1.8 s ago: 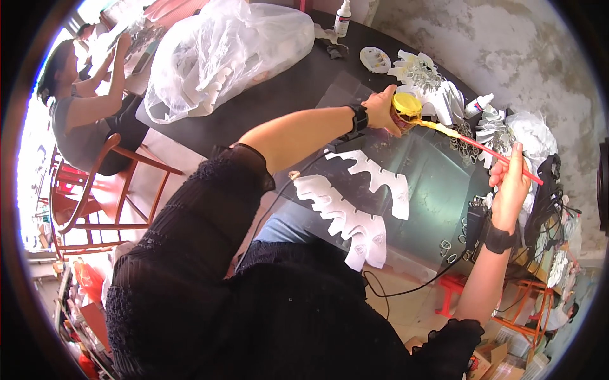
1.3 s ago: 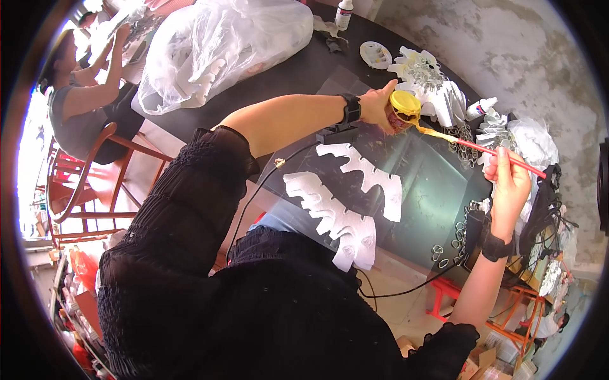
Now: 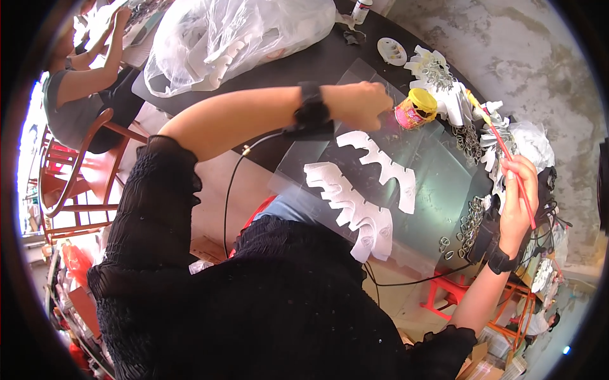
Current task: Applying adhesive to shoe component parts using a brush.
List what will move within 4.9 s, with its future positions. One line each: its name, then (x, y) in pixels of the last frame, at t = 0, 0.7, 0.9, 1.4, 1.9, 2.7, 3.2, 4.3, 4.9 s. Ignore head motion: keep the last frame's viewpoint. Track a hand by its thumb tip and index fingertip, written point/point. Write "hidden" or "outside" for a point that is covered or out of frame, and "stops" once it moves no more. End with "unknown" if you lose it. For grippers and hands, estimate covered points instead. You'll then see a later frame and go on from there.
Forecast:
red-handled glue brush: (501, 144) (451, 154) (432, 153) (423, 155) (426, 159) (434, 171) (435, 188) (434, 196) (437, 202)
left hand: (373, 128)/(382, 110) (348, 204)/(362, 174) (350, 197)/(365, 160) (353, 201)/(367, 167) (358, 199)/(365, 165) (356, 201)/(363, 164) (355, 201)/(364, 163) (360, 214)/(371, 176) (361, 222)/(373, 182)
right hand: (512, 172)/(509, 166) (485, 165)/(475, 160) (463, 159)/(454, 156) (451, 159)/(442, 157) (451, 161)/(442, 160) (456, 176)/(449, 173) (451, 197)/(446, 190) (451, 209)/(448, 204) (459, 219)/(457, 212)

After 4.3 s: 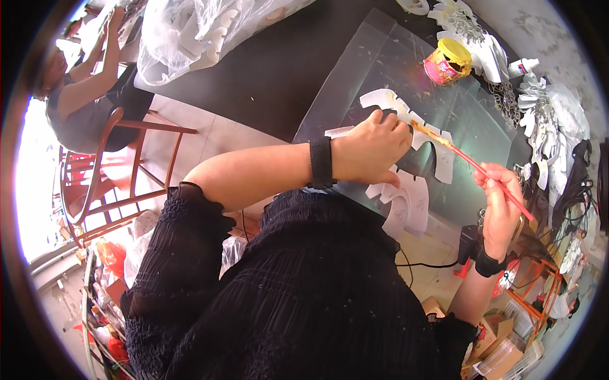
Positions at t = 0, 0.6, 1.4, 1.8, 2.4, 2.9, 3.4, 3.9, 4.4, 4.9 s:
red-handled glue brush: (474, 164) (476, 169) (481, 175) (486, 181) (488, 182) (495, 185) (489, 181) (489, 184) (492, 182) (494, 188)
left hand: (392, 183)/(402, 139) (394, 192)/(405, 146) (403, 197)/(404, 153) (403, 203)/(397, 165) (407, 198)/(427, 161) (412, 205)/(431, 164) stops
right hand: (492, 180)/(489, 174) (499, 191)/(497, 183) (501, 200)/(501, 191) (506, 207)/(506, 199) (504, 205)/(506, 197) (511, 215)/(512, 207) (503, 207)/(504, 200) (503, 209)/(504, 202) (507, 206)/(507, 198) (510, 212)/(510, 204)

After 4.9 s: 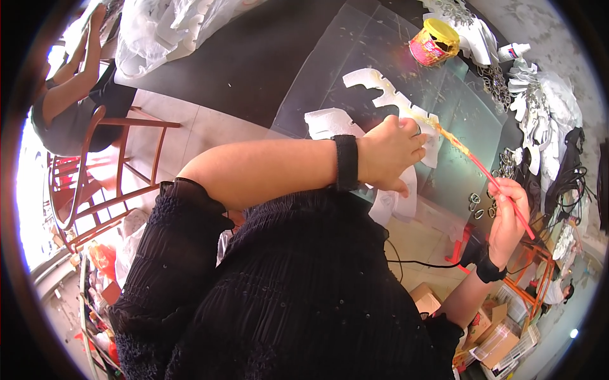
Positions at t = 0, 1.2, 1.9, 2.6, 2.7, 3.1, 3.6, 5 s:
red-handled glue brush: (485, 172) (483, 174) (484, 168) (478, 161) (476, 162) (476, 162) (473, 161) (470, 159)
right hand: (503, 197)/(503, 189) (500, 199)/(499, 192) (498, 190)/(498, 182) (493, 185)/(492, 178) (494, 186)/(493, 179) (494, 188)/(493, 179) (493, 186)/(492, 178) (488, 183)/(488, 176)

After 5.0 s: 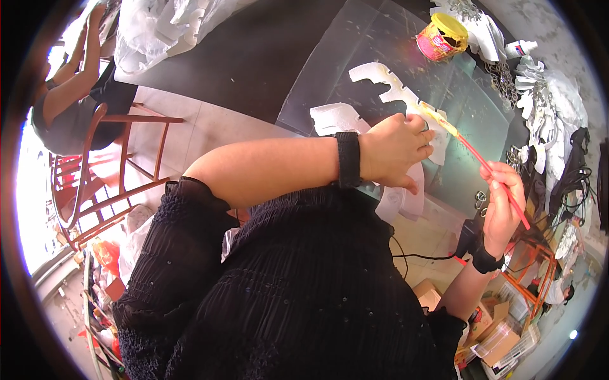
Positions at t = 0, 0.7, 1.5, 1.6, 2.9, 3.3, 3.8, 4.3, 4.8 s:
red-handled glue brush: (478, 158) (476, 158) (483, 162) (483, 162) (483, 169) (492, 168) (479, 163) (478, 161) (483, 156)
left hand: (413, 186)/(426, 145) (411, 185)/(425, 145) (411, 186)/(425, 145) (411, 186)/(425, 145) (412, 185)/(427, 144) (409, 185)/(427, 143) (405, 185)/(425, 142) (401, 186)/(413, 142) (396, 183)/(410, 138)
right hand: (495, 182)/(495, 176) (495, 181)/(495, 173) (501, 185)/(500, 176) (502, 186)/(501, 177) (501, 194)/(500, 185) (510, 194)/(509, 184) (498, 185)/(497, 175) (497, 183)/(495, 174) (505, 181)/(504, 170)

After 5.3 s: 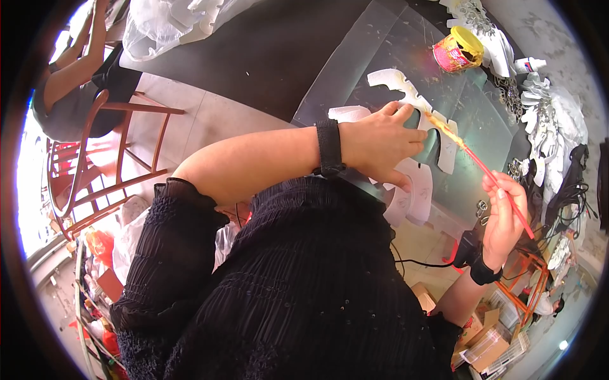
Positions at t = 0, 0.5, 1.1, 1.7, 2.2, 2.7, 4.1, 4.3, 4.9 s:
red-handled glue brush: (483, 168) (478, 169) (473, 157) (477, 161) (479, 167) (477, 161) (474, 157) (479, 155) (480, 135)
right hand: (500, 191)/(500, 181) (493, 196)/(492, 186) (490, 183)/(487, 175) (490, 187)/(488, 178) (493, 191)/(490, 182) (493, 187)/(490, 179) (492, 182)/(489, 171) (499, 178)/(495, 166) (514, 147)/(502, 142)

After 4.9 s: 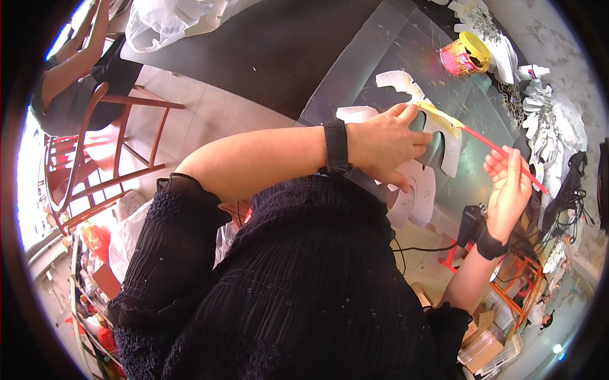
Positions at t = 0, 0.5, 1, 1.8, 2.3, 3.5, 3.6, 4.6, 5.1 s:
red-handled glue brush: (483, 140) (477, 128) (491, 132) (471, 132) (477, 137) (489, 143) (490, 149) (488, 144) (481, 140)
right hand: (516, 153)/(504, 147) (508, 134)/(496, 137) (525, 140)/(511, 138) (499, 141)/(487, 142) (507, 149)/(494, 147) (521, 161)/(511, 153) (521, 164)/(510, 155) (520, 159)/(508, 149) (507, 158)/(498, 148)

